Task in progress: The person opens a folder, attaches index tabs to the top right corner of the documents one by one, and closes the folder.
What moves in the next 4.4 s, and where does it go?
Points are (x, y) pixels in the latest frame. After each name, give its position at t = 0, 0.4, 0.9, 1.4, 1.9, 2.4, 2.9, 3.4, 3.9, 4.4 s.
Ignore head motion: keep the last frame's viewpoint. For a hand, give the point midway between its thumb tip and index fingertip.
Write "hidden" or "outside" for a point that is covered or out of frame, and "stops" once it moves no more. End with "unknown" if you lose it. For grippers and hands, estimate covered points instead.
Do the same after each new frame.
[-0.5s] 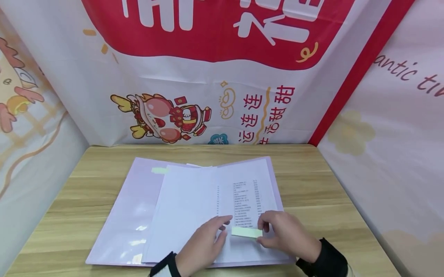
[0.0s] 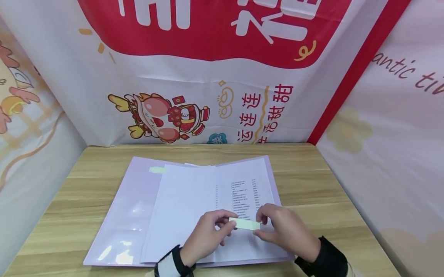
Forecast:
pale green sticky tab pad: (245, 224) (246, 223) (246, 224) (246, 224) (244, 223) (242, 229) (239, 230) (237, 232) (235, 234) (233, 245)
pale green index tab: hidden hidden hidden hidden hidden hidden hidden (237, 230) (238, 228) (244, 221)
left hand: (234, 219) (236, 218) (236, 219) (237, 219) (238, 220) (241, 229) (237, 233) (233, 235) (229, 236) (232, 245)
right hand: (252, 228) (253, 225) (254, 223) (254, 224) (250, 221) (239, 223) (239, 226) (243, 229) (246, 228) (252, 224)

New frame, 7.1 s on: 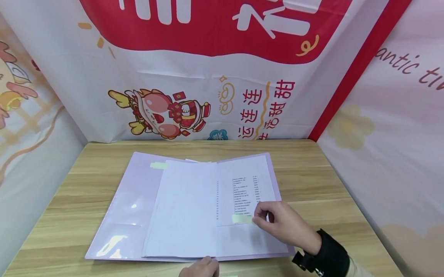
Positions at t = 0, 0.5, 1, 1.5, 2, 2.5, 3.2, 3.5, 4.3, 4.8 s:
pale green index tab: (243, 219) (244, 219) (247, 216) (258, 190) (270, 166) (270, 160) (265, 169) (266, 171) (264, 172) (263, 172)
right hand: (251, 221) (252, 221) (254, 217) (265, 194) (275, 168) (275, 160) (270, 169) (270, 171) stops

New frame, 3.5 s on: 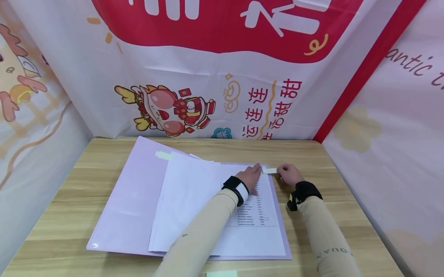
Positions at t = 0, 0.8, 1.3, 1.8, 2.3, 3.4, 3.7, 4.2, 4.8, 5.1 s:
right hand: (274, 171) (272, 172) (273, 173) (271, 171) (260, 172) (265, 172) stops

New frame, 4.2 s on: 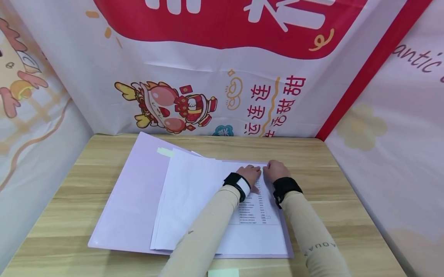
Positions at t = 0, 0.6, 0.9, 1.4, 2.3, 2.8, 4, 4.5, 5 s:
left hand: (256, 182) (257, 182) (256, 182) (256, 181) (255, 182) (258, 174) (192, 175) (153, 206) (142, 223)
right hand: (264, 170) (266, 170) (267, 171) (263, 172) (264, 171) (265, 167) (249, 180) (193, 224) (148, 243)

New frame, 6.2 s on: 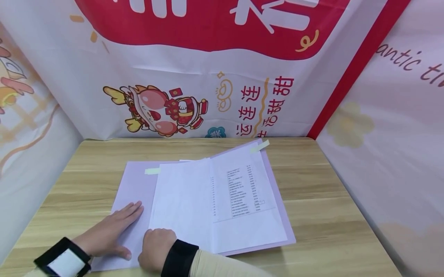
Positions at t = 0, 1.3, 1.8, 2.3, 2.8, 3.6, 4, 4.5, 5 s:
white printed pages with tabs: (182, 208) (182, 208) (182, 207) (182, 199) (187, 187) (231, 199) (240, 201) (241, 204) (240, 206)
right hand: (146, 249) (145, 253) (148, 248) (160, 233) (187, 218) (258, 231) (275, 237) (273, 242) (271, 244)

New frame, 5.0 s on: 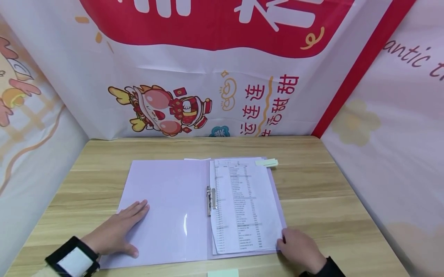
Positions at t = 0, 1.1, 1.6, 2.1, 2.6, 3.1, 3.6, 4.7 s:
left hand: (142, 230) (142, 230) (142, 229) (141, 227) (138, 223) (128, 200) (97, 196) (103, 213)
right hand: (276, 243) (276, 244) (280, 241) (290, 221) (255, 195) (221, 187) (207, 197) (209, 198)

